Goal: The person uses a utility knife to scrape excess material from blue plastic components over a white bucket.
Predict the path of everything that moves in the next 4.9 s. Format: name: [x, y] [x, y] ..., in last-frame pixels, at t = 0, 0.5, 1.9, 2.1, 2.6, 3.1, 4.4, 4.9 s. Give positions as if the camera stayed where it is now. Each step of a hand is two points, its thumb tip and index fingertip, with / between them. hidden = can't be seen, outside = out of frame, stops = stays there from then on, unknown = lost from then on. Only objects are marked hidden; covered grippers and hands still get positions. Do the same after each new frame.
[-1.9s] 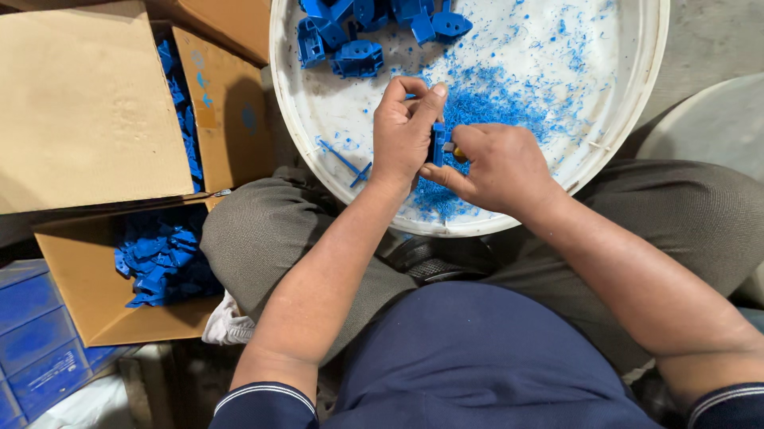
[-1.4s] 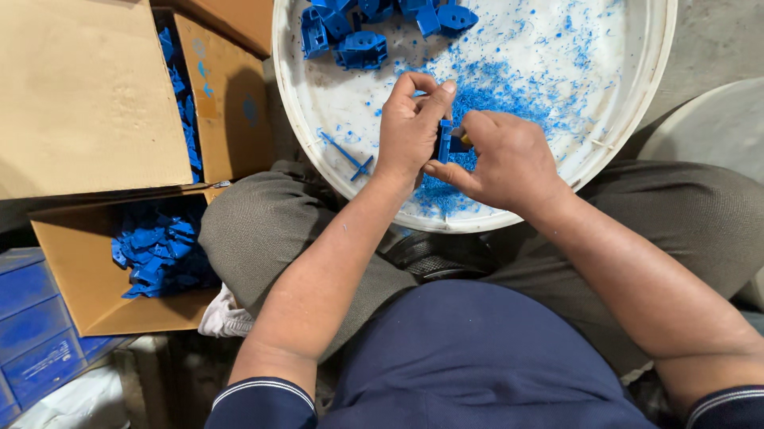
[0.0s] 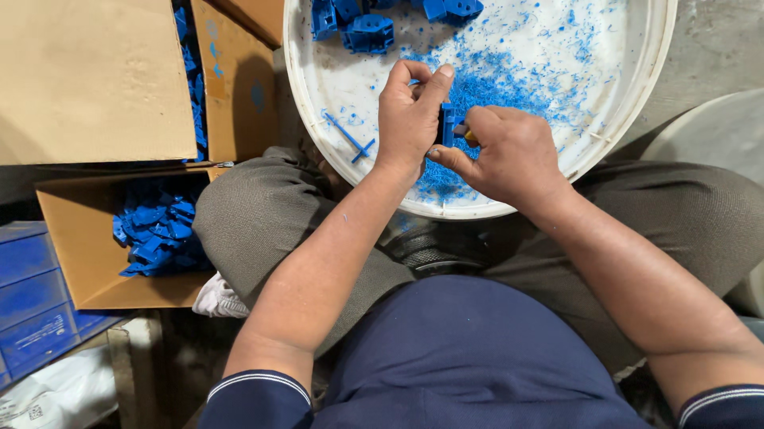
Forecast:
blue plastic housing: [445, 123] [445, 122] [454, 115] [455, 116] [455, 117] [445, 100] [436, 111] [444, 111]
yellow utility knife: [470, 136] [468, 143] [476, 118] [484, 109] [476, 125] [491, 118] hidden hidden
left hand: [447, 70]/[433, 83] [446, 69]/[432, 82] [450, 67]/[456, 102] [451, 70]/[455, 104] [454, 67]/[451, 107] [444, 87]/[443, 99] [416, 58]/[426, 88] [439, 58]/[428, 97]
right hand: [431, 157]/[474, 140] [417, 155]/[472, 143] [435, 158]/[483, 125] [440, 160]/[487, 114] [435, 157]/[483, 132] [452, 137]/[481, 127] [476, 116]/[465, 128] [461, 127]/[458, 122]

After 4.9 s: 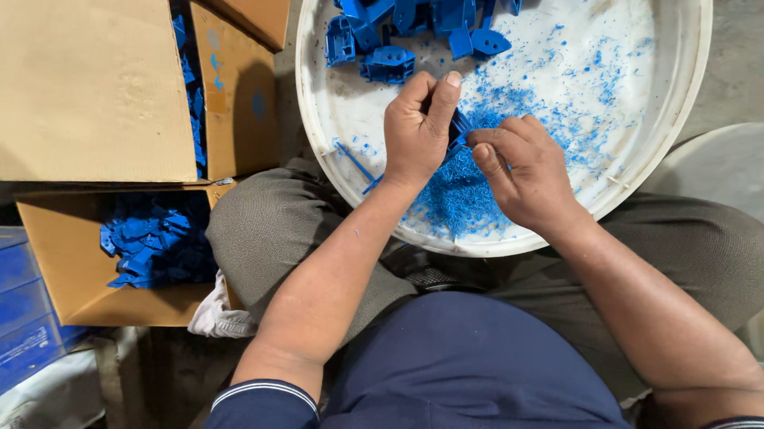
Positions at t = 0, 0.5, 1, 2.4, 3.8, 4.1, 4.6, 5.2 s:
yellow utility knife: hidden hidden hidden [488, 138] [488, 146] [484, 153] [490, 146] [492, 144]
left hand: [456, 79]/[440, 114] [457, 79]/[441, 114] [465, 80]/[443, 115] [477, 95]/[464, 118] [482, 83]/[466, 112] [478, 80]/[462, 108] stops
right hand: [473, 148]/[470, 142] [469, 149]/[470, 140] [472, 137]/[472, 132] [447, 176]/[491, 140] [446, 173]/[491, 147] [446, 170]/[495, 160] [447, 172]/[491, 149] [446, 171]/[492, 144]

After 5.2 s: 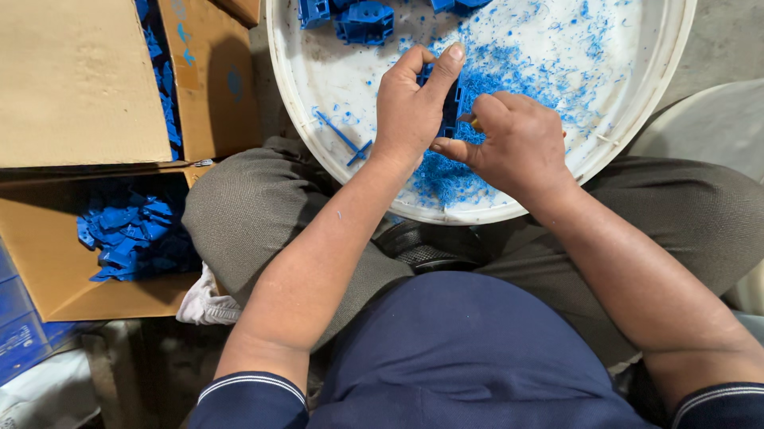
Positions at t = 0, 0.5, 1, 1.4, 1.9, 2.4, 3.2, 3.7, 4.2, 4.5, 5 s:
yellow utility knife: [477, 123] [477, 136] [482, 127] [487, 126] [488, 97] [489, 101] [490, 107] [480, 114] stops
left hand: [458, 51]/[445, 87] [435, 50]/[436, 85] [415, 61]/[426, 86] [422, 64]/[428, 91] [448, 73]/[445, 90] [465, 69]/[459, 89] [445, 44]/[443, 71] [448, 48]/[449, 71] [447, 47]/[447, 75] stops
right hand: [433, 152]/[478, 123] [435, 142]/[482, 138] [445, 132]/[478, 142] [453, 122]/[482, 141] [490, 86]/[496, 94] [483, 85]/[492, 94] [446, 139]/[472, 106] [439, 138]/[474, 115] [441, 136]/[478, 111] stops

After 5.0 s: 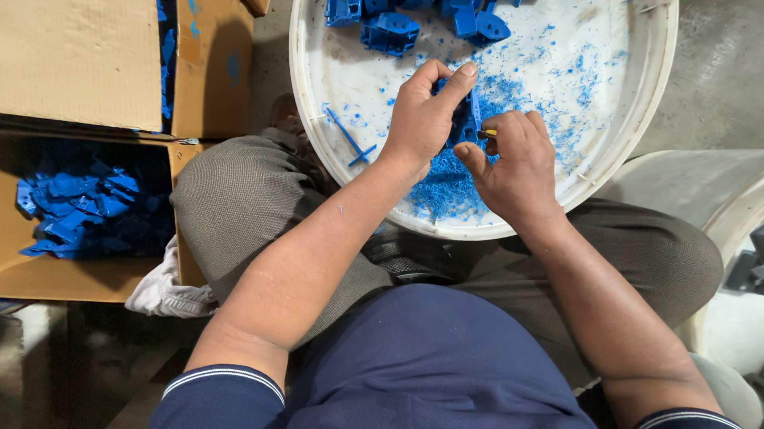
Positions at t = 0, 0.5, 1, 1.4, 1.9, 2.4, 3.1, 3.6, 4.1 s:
blue plastic housing: [467, 116] [462, 118] [458, 119] [462, 113] [466, 125] [466, 118] [477, 120] [517, 101] [463, 110]
yellow utility knife: [491, 133] [487, 142] [482, 156] [499, 134] [484, 142] [481, 159] [521, 151] [526, 144] [491, 141]
left hand: [472, 68]/[460, 97] [474, 75]/[463, 95] [479, 77]/[467, 96] [454, 55]/[455, 89] [468, 62]/[458, 97] [460, 61]/[459, 92] [468, 98]/[472, 76] [500, 97]/[469, 71] [455, 101]/[446, 95]
right hand: [450, 148]/[486, 132] [440, 163]/[489, 154] [444, 157]/[490, 165] [452, 156]/[493, 142] [446, 157]/[492, 153] [446, 169]/[492, 173] [495, 160]/[497, 154] [516, 115]/[506, 124] [493, 161]/[487, 138]

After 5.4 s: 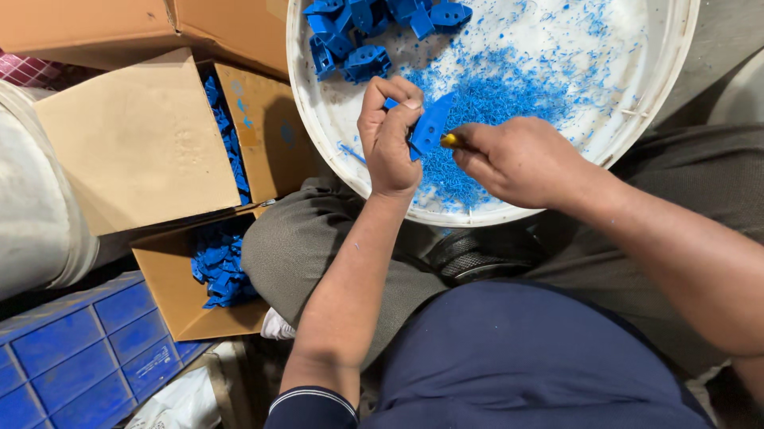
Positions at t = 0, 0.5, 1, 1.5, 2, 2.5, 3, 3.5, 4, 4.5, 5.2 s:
blue plastic housing: [425, 125] [424, 122] [429, 127] [445, 115] [435, 111] [440, 116] [438, 114] [436, 112] [451, 130] [461, 115] [439, 121]
yellow utility knife: [452, 141] [451, 138] [456, 140] [467, 140] [474, 122] [460, 144] [458, 138] [456, 145] [507, 128] [529, 44] [471, 132]
left hand: [410, 108]/[404, 108] [407, 107]/[402, 109] [409, 110]/[406, 110] [433, 94]/[434, 74] [418, 88]/[421, 105] [421, 97]/[419, 109] [421, 91]/[418, 109] [416, 91]/[412, 112] [435, 92]/[443, 96] [478, 127]/[462, 99] [463, 166]/[460, 105]
right hand: [458, 158]/[457, 143] [457, 158]/[458, 144] [458, 155]/[465, 147] [467, 157]/[473, 156] [473, 135]/[466, 135] [461, 156]/[470, 163] [464, 152]/[469, 142] [460, 158]/[470, 151] [485, 125]/[487, 135] [515, 64]/[501, 53] [477, 141]/[481, 123]

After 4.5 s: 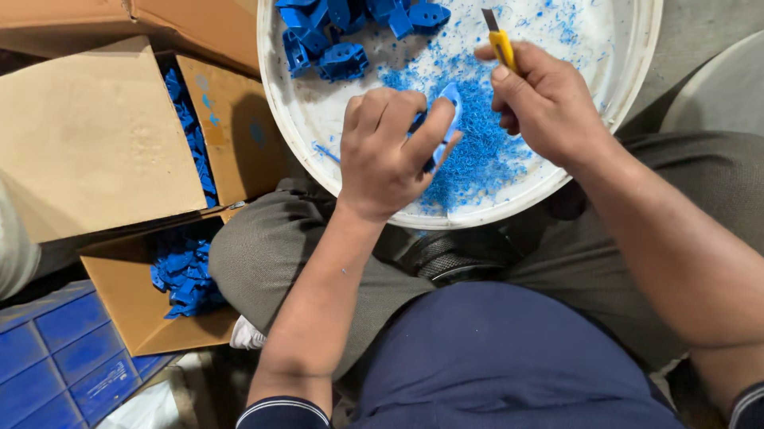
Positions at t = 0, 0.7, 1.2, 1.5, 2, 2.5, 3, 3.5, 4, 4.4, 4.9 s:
blue plastic housing: [439, 123] [416, 128] [416, 127] [417, 119] [423, 124] [410, 114] stops
yellow utility knife: [505, 54] [448, 139] [447, 135] [450, 130] [451, 123] [462, 123] [455, 122] stops
left hand: [456, 135]/[441, 107] [441, 175]/[437, 112] [454, 159]/[435, 107] [460, 152]/[436, 109] [474, 138]/[434, 106] [456, 144]/[428, 91] [457, 150]/[434, 97] [459, 144]/[433, 101] [466, 131]/[426, 102] [454, 139]/[427, 102] [453, 141]/[431, 103]
right hand: [492, 73]/[477, 60] [454, 149]/[458, 131] [467, 138]/[459, 124] [469, 136]/[460, 119] [467, 134]/[458, 114] [468, 132]/[467, 117] [465, 129]/[464, 111] stops

